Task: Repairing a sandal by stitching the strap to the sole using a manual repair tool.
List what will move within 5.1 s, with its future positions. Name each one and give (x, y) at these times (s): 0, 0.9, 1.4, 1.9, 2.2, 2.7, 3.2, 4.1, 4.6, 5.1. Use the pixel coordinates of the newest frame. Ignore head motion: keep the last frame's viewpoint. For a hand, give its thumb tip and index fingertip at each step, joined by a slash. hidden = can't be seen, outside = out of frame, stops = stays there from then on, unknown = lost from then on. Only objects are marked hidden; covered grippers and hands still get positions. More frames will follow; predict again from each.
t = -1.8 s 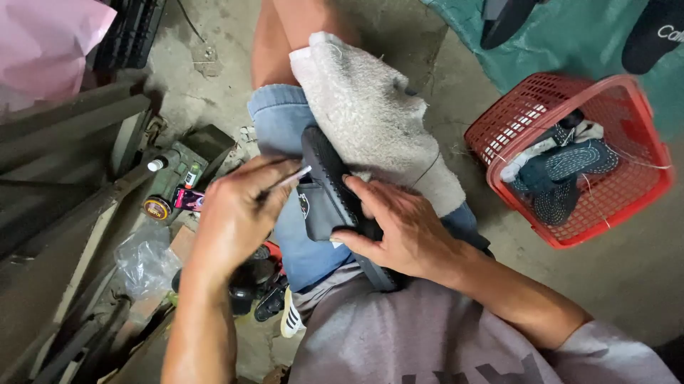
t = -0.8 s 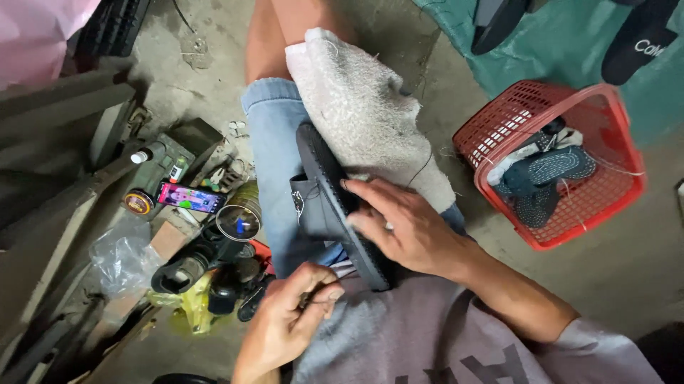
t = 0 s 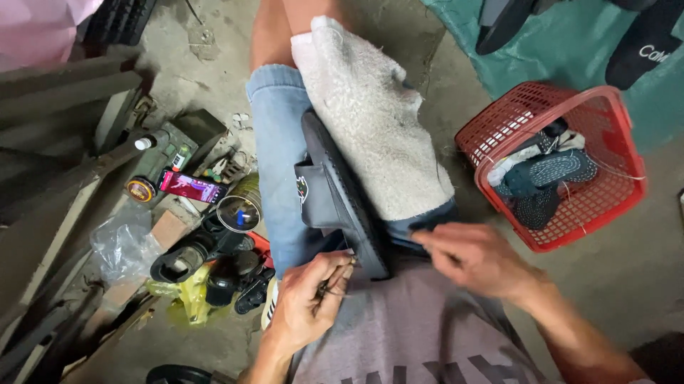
dark gray slide sandal: (337, 195) (330, 189) (325, 175) (329, 176) (329, 178) (333, 180) (334, 179) (330, 221) (313, 250) (346, 282)
metal stitching awl: (327, 289) (301, 204) (303, 192) (313, 189) hidden hidden hidden (273, 230) (236, 233) (283, 252)
left hand: (346, 276)/(348, 263) (282, 240)/(297, 207) (276, 235)/(296, 193) (287, 228)/(310, 182) (288, 233)/(314, 182) (286, 214)/(320, 175) (294, 205)/(324, 177) (275, 241)/(283, 232) (236, 242)/(229, 239) (281, 258)/(283, 252)
right hand: (435, 253)/(409, 239) (330, 207)/(345, 162) (330, 202)/(342, 158) (321, 214)/(350, 160) (324, 213)/(349, 161) (331, 209)/(350, 162) (331, 211)/(349, 161) (405, 217)/(388, 179) (375, 297)/(361, 299) (347, 233)/(327, 214)

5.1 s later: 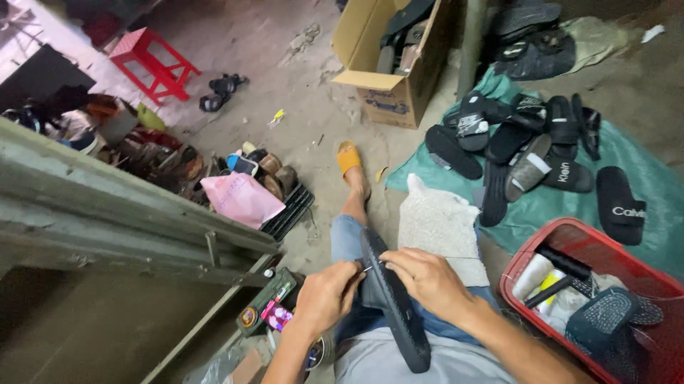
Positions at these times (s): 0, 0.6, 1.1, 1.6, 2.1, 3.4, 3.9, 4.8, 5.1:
dark gray slide sandal: (391, 299) (390, 287) (389, 268) (394, 268) (391, 271) (369, 257) (378, 267) (379, 259) (380, 256)
metal stitching awl: (360, 274) (365, 266) (367, 267) (362, 272) (340, 287) (333, 243) (338, 261) (352, 259) (354, 253)
left hand: (358, 279)/(360, 273) (363, 269)/(357, 271) (374, 273)/(360, 272) (381, 271)/(348, 286) (350, 289)/(333, 299) (346, 244)/(350, 239) (353, 257)/(341, 262) (347, 266)/(342, 275) (356, 261)/(351, 276)
right hand: (394, 270)/(384, 256) (406, 274)/(377, 261) (405, 275)/(381, 266) (408, 276)/(386, 263) (422, 277)/(408, 261) (370, 264)/(371, 234) (376, 279)/(378, 244) (382, 290)/(381, 282) (381, 291)/(368, 270)

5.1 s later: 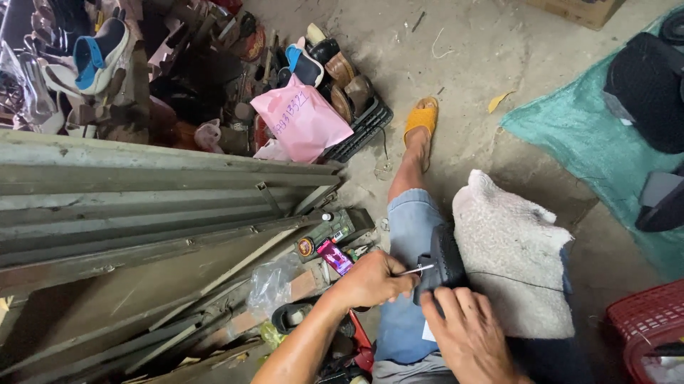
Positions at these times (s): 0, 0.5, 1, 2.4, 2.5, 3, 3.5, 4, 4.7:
dark gray slide sandal: (444, 277) (444, 296) (447, 303) (434, 274) (432, 274) (434, 275) (435, 278) stops
metal stitching awl: (411, 271) (409, 275) (369, 290) hidden hidden hidden (368, 284) (370, 260) (402, 285)
black thread: (515, 279) (512, 284) (406, 284) (525, 276) (523, 278) (399, 300) (391, 287) (395, 287) (429, 276)
left hand: (412, 283)/(403, 299) (423, 299)/(407, 307) (390, 298)/(391, 296) (445, 352)/(450, 343) (446, 354)/(456, 344) (393, 343)/(404, 336) (363, 302)/(365, 290) (376, 277)/(378, 274) (395, 316)/(394, 290)
right hand: (435, 321)/(425, 293) (451, 324)/(456, 317) (471, 301)/(468, 264) (461, 278)/(449, 253) (456, 279)/(449, 254) (439, 285)/(455, 258) (430, 290)/(454, 260) stops

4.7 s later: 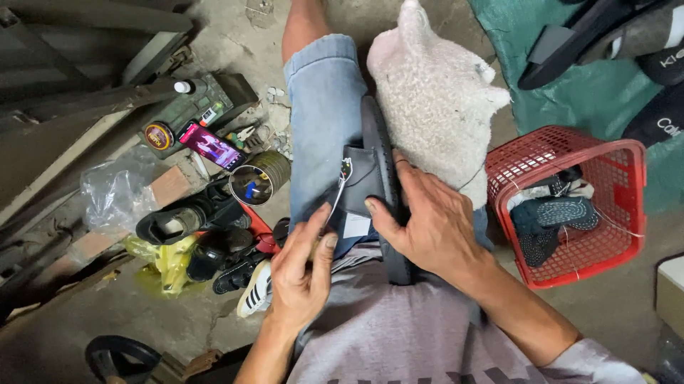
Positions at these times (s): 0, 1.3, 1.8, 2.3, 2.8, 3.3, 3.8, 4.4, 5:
metal stitching awl: (336, 201) (352, 191) (357, 187) hidden hidden hidden hidden (347, 176) (358, 178)
black thread: (361, 178) (471, 181) (471, 181) (471, 181) (471, 181) (471, 181) (409, 171) (411, 179) (413, 186)
left hand: (332, 240)/(328, 209) (318, 229)/(342, 194) (324, 229)/(354, 180) (328, 207)/(360, 171) (335, 193)/(374, 172) (347, 194)/(376, 171) (321, 195)/(343, 179) (335, 187)/(333, 182) (355, 182)/(338, 181)
right hand: (373, 203)/(401, 154) (371, 203)/(401, 150) (369, 204)/(400, 152) (371, 203)/(398, 155) (371, 200)/(401, 157) (373, 200)/(400, 164) (455, 170)/(444, 150) (399, 171)/(400, 136) (443, 208)/(434, 193)

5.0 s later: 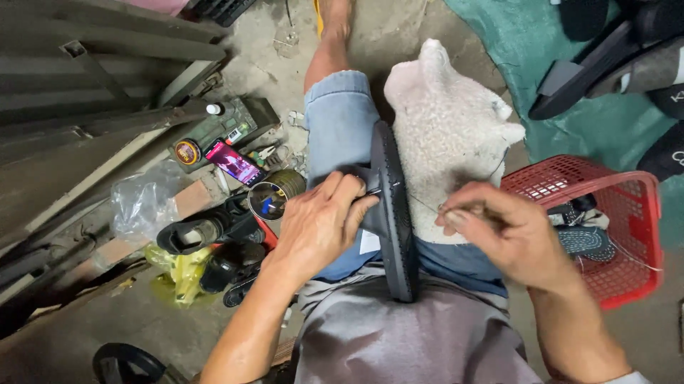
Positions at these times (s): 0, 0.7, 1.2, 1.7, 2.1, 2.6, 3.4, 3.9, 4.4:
metal stitching awl: (374, 194) (367, 193) (364, 198) (359, 199) (339, 213) (319, 231) (332, 216) (352, 207) (359, 208)
black thread: (425, 205) (481, 177) (492, 172) (497, 168) (424, 184) (353, 200) (359, 196) (477, 199) (482, 199)
left hand: (372, 198)/(355, 196) (363, 200)/(349, 191) (373, 210)/(357, 201) (368, 213)/(344, 194) (365, 214)/(309, 233) (332, 238)/(311, 245) (340, 214)/(343, 201) (355, 213)/(340, 210) (359, 201)/(362, 192)
right hand: (454, 226)/(446, 211) (434, 235)/(436, 233) (421, 192)/(395, 177) (434, 205)/(381, 184) (413, 213)/(381, 185) (425, 219)/(407, 197) (381, 252)/(401, 176) (376, 239)/(393, 179) (373, 240)/(387, 177)

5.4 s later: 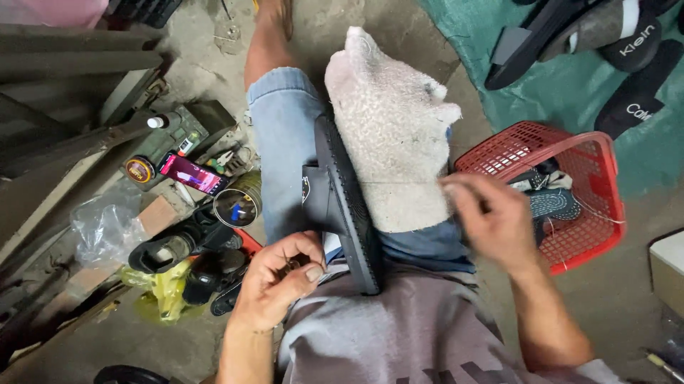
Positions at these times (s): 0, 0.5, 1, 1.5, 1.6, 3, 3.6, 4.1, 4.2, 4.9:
dark gray slide sandal: (341, 203) (342, 204) (341, 200) (345, 200) (346, 199) (344, 192) (348, 196) (343, 195) (344, 193) (353, 191)
metal stitching awl: (293, 263) (327, 275) (313, 281) (324, 214) (325, 213) hidden hidden hidden hidden hidden
black thread: (401, 183) (444, 191) (438, 190) (442, 196) stops
left hand: (316, 275)/(321, 271) (345, 279)/(346, 273) (326, 284)/(330, 274) (292, 256)/(314, 219) (293, 256)/(316, 217) (303, 248)/(331, 199) (312, 241)/(332, 193) (304, 251)/(340, 204) (301, 246)/(341, 203) (317, 221)/(354, 196)
right hand: (450, 190)/(445, 179) (369, 204)/(358, 169) (359, 221)/(367, 178) (346, 220)/(364, 179) (346, 219)/(365, 179) (341, 220)/(370, 178) (344, 219)/(369, 181) (342, 230)/(367, 185) (345, 229)/(370, 184) (354, 224)/(380, 187)

